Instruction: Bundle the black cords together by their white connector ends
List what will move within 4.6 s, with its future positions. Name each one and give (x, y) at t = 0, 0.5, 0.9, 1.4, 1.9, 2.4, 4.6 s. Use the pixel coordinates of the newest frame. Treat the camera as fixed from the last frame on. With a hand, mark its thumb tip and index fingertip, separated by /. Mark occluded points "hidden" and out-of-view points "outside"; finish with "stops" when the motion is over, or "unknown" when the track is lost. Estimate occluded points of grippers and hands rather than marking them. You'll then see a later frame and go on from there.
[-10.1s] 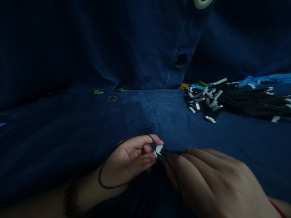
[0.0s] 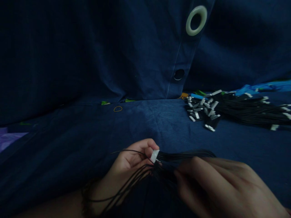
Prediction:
black cord bundle with white connector: (157, 162) (158, 162) (158, 162) (160, 163) (163, 164) (159, 159) (163, 163)
right hand: (185, 173)/(188, 187) (182, 171)/(186, 184) (184, 170)/(189, 185) (186, 173)/(188, 189) (176, 172)/(177, 184) (177, 171)/(182, 187) (177, 169)/(182, 184)

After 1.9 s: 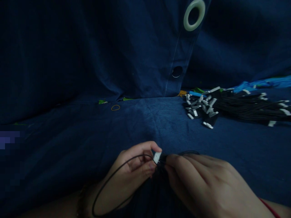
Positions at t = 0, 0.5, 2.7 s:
black cord bundle with white connector: (159, 163) (156, 158) (159, 162)
left hand: (160, 162)/(161, 154) (157, 161)/(156, 145) unknown

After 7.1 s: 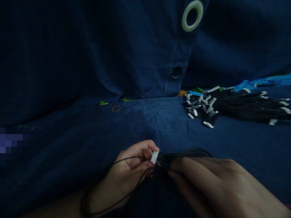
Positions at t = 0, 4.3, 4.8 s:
black cord bundle with white connector: (157, 162) (151, 148) (150, 149)
left hand: (159, 163)/(157, 152) (151, 147)/(149, 135) unknown
right hand: (177, 173)/(174, 181) (187, 151)/(181, 146) (175, 177)/(167, 191)

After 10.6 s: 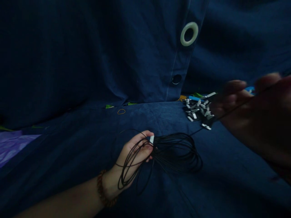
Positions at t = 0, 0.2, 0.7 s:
black cord bundle with white connector: (157, 150) (157, 150) (160, 161)
left hand: (156, 146)/(155, 135) (156, 150)/(153, 137) (160, 163)/(160, 151)
right hand: (273, 82)/(211, 115) (201, 139)/(193, 151) (188, 173)/(189, 188)

